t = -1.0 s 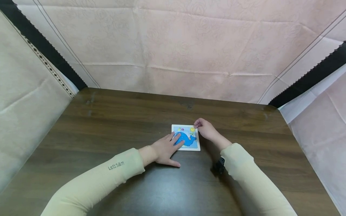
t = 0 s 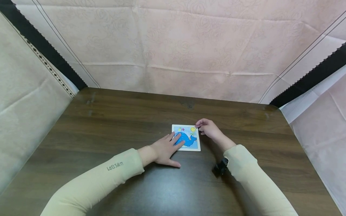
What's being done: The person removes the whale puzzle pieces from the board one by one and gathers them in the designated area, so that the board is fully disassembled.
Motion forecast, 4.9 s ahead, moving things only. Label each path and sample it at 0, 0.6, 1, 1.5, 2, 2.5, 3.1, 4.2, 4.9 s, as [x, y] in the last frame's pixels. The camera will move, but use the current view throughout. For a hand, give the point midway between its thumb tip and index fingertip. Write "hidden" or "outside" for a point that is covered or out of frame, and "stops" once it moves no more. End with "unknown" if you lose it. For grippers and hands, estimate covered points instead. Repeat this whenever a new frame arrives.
puzzle piece with yellow sun: [193, 130] [193, 130] [193, 129] [193, 129] [193, 129] [192, 129] [192, 128] [198, 127] [221, 127]
right hand: [197, 126] [197, 124] [195, 124] [195, 124] [194, 124] [193, 125] [193, 126] [199, 124] [222, 124]

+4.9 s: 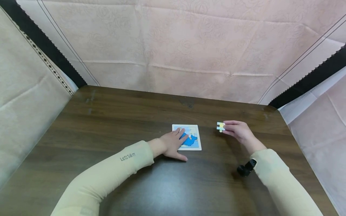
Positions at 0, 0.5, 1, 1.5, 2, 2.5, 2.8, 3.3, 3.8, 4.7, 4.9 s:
puzzle piece with yellow sun: [221, 127] [235, 132] [236, 135] stops
right hand: [222, 124] [235, 131] [236, 133] [224, 125] [197, 122] [191, 125] [191, 124] [189, 125] stops

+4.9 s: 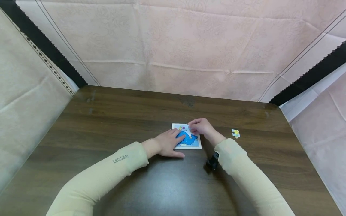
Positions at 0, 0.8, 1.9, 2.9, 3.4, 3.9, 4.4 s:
puzzle piece with pink fish: [185, 128] [199, 124] [223, 129] stops
right hand: [187, 125] [201, 121] [224, 126] [224, 125] [207, 121] [186, 122] [181, 123]

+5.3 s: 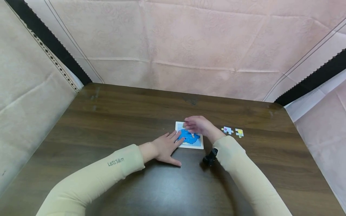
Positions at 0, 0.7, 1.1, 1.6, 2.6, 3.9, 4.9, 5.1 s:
light blue corner puzzle piece: [181, 127] [181, 126] [179, 126] [183, 125] [210, 124] hidden hidden hidden
right hand: [185, 120] [185, 119] [179, 122] [186, 120] [213, 120] [207, 125] [198, 130] [198, 130]

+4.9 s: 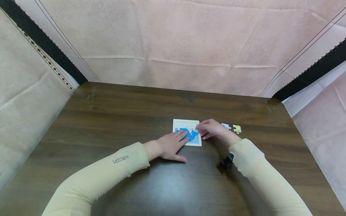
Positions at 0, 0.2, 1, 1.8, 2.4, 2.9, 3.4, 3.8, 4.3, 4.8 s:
puzzle piece with whale tail: [195, 133] [195, 133] [194, 132] [209, 130] [227, 133] [237, 138] stops
right hand: [195, 128] [195, 127] [194, 128] [209, 127] [226, 131] [237, 135] [239, 135] [238, 132] [213, 123] [194, 122]

